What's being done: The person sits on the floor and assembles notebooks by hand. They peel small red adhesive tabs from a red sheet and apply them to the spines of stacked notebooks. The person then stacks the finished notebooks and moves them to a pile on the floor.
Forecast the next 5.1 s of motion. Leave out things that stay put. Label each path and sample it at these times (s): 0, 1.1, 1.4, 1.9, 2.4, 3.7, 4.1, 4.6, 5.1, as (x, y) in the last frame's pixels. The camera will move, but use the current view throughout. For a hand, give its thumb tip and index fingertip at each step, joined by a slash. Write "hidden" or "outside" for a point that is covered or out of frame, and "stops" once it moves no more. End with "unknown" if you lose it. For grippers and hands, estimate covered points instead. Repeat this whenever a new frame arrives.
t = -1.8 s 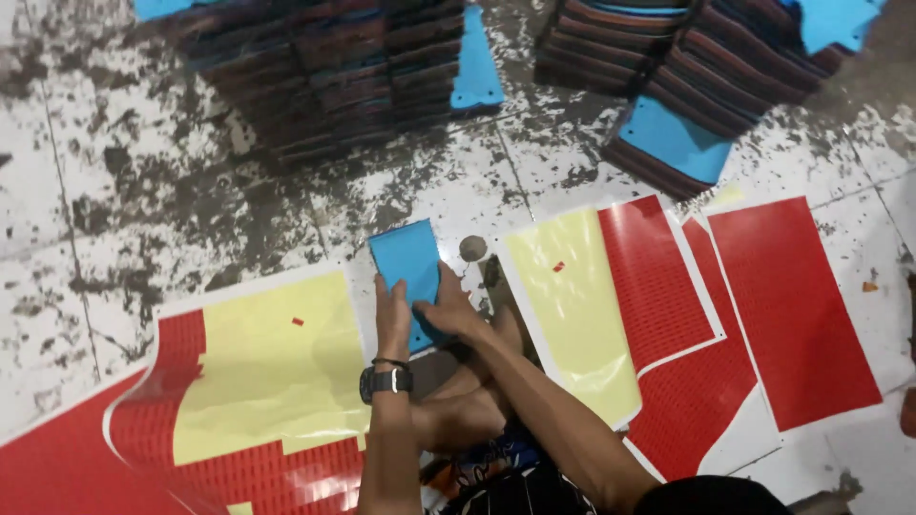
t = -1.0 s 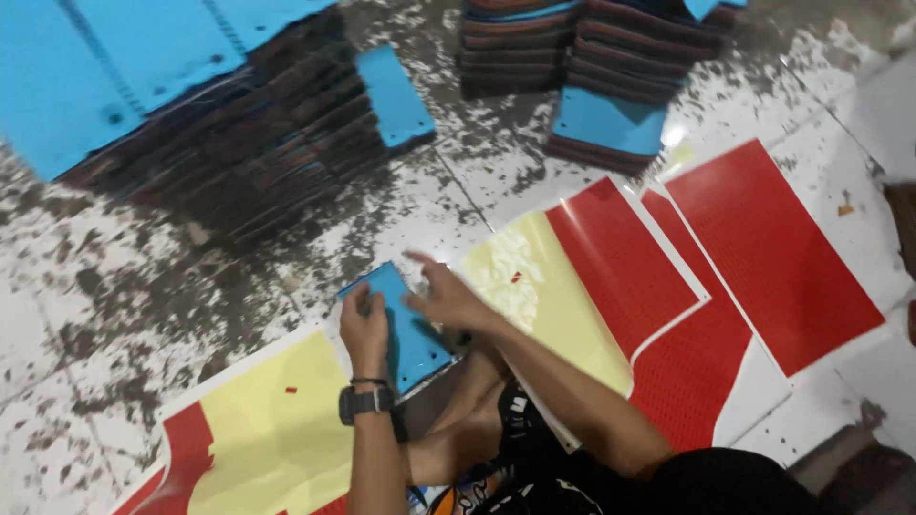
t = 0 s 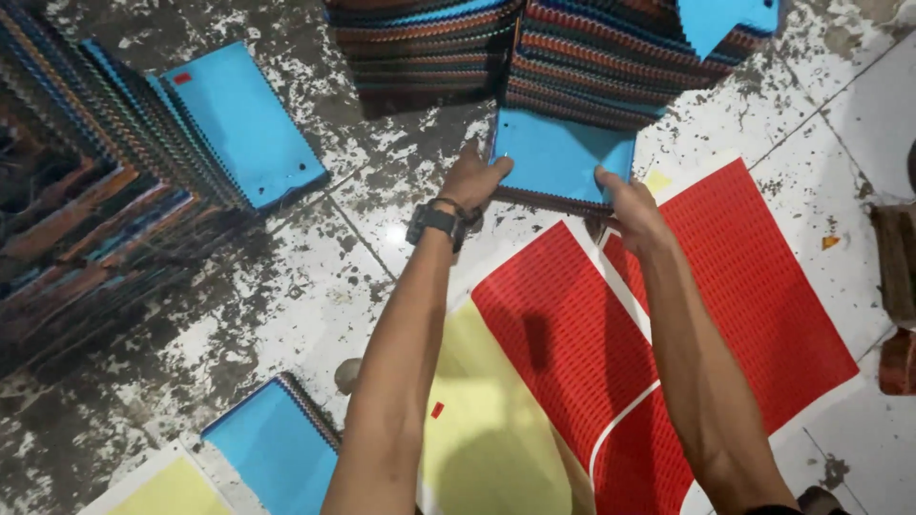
thin stack of blue-covered swatch booklets: (561, 159) (560, 176) (561, 187) (577, 190) (459, 294) (267, 508) (268, 487) (261, 494) outside
left hand: (519, 164)/(480, 147) (527, 165)/(490, 166) (525, 193)/(490, 183) (527, 227)/(504, 199) (434, 377)/(407, 300) outside outside outside outside
right hand: (591, 162)/(614, 176) (615, 181)/(598, 195) (633, 186)/(606, 200) (613, 169)/(614, 191) (478, 239)/(470, 203) (196, 486)/(228, 456) (220, 441)/(244, 408) (230, 469)/(305, 397) outside/(270, 437)

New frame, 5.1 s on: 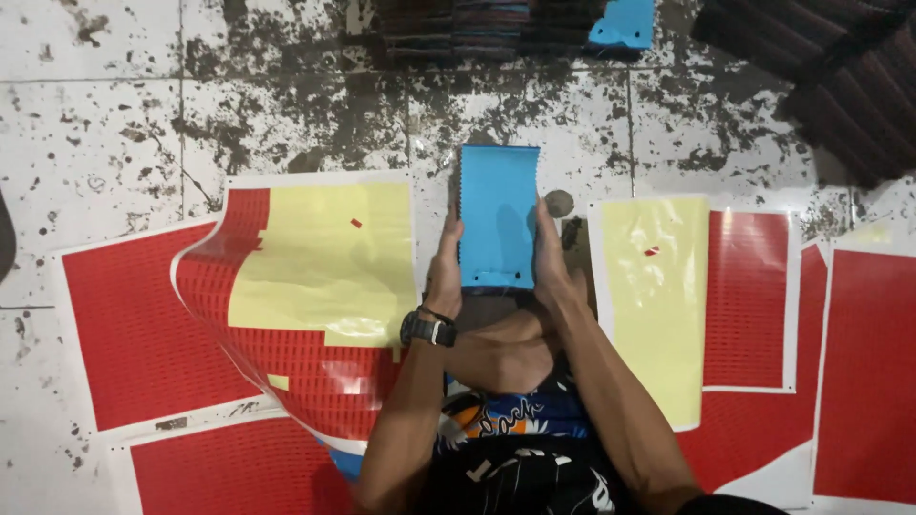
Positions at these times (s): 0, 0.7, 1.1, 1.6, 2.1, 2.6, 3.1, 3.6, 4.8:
thin stack of blue-covered swatch booklets: (498, 217) (495, 216) (501, 219) (574, 161) stops
left hand: (466, 213)/(451, 198) (467, 210)/(450, 197) (454, 217)/(432, 199) (737, 107)/(758, 84) outside outside outside outside outside
right hand: (544, 180)/(534, 176) (534, 187)/(529, 180) (542, 172)/(526, 188) outside outside outside outside outside outside

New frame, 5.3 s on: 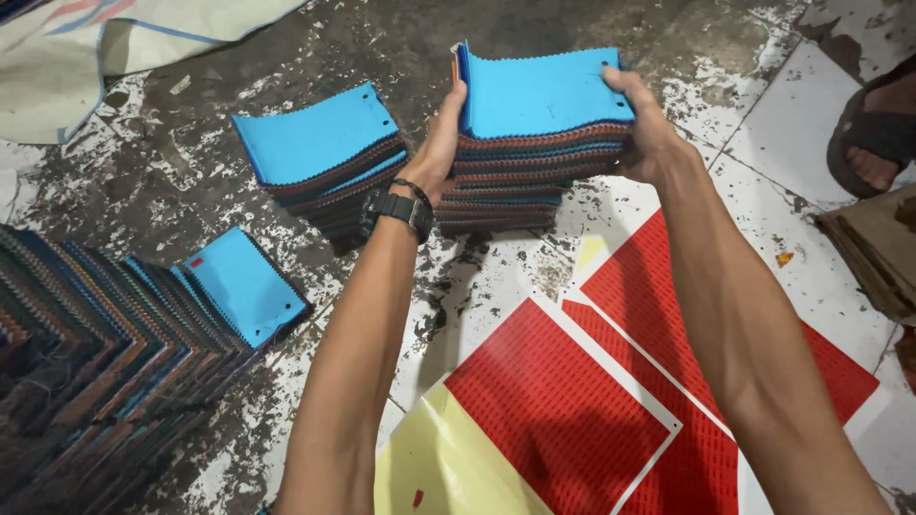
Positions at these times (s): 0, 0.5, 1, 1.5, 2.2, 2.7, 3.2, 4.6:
thick stack of blue-covered swatch booklets: (542, 104) (531, 120) (530, 159) (502, 178) (500, 177) (501, 187) (394, 307) outside
left hand: (457, 80)/(457, 93) (448, 171)/(468, 195) (521, 152)/(461, 176) (463, 175)/(467, 179) (471, 165)/(485, 172) (478, 190)/(485, 179) (289, 415)/(316, 345) outside
right hand: (602, 65)/(579, 113) (606, 93)/(583, 135) (626, 198)/(586, 203) (596, 157)/(552, 174) (593, 148)/(507, 183) (574, 149)/(493, 164) (370, 314)/(327, 302) outside

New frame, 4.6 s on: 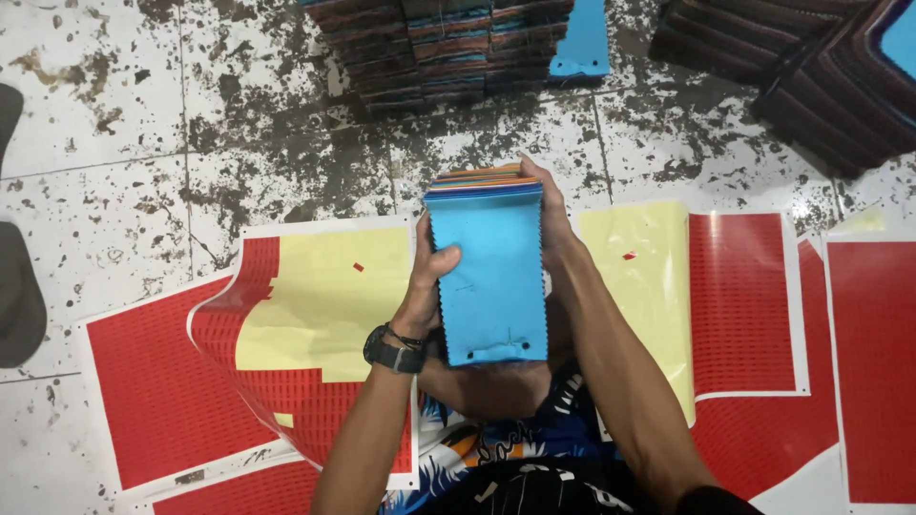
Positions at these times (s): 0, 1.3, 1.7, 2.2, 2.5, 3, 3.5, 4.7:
thick stack of blue-covered swatch booklets: (490, 272) (483, 230) (480, 236) (485, 246) (480, 237) stops
left hand: (445, 252)/(424, 211) (434, 170)/(418, 162) (406, 180)/(418, 150) (423, 200)/(422, 184) (424, 169)/(432, 142) (440, 146)/(452, 157) (438, 148)/(453, 142) (416, 162)/(411, 132)
right hand: (527, 154)/(492, 183) (499, 109)/(497, 134) (554, 179)/(532, 154) (531, 181)/(521, 154) (518, 155)/(508, 131) (487, 133)/(480, 132) (494, 138)/(478, 154) (545, 148)/(525, 135)

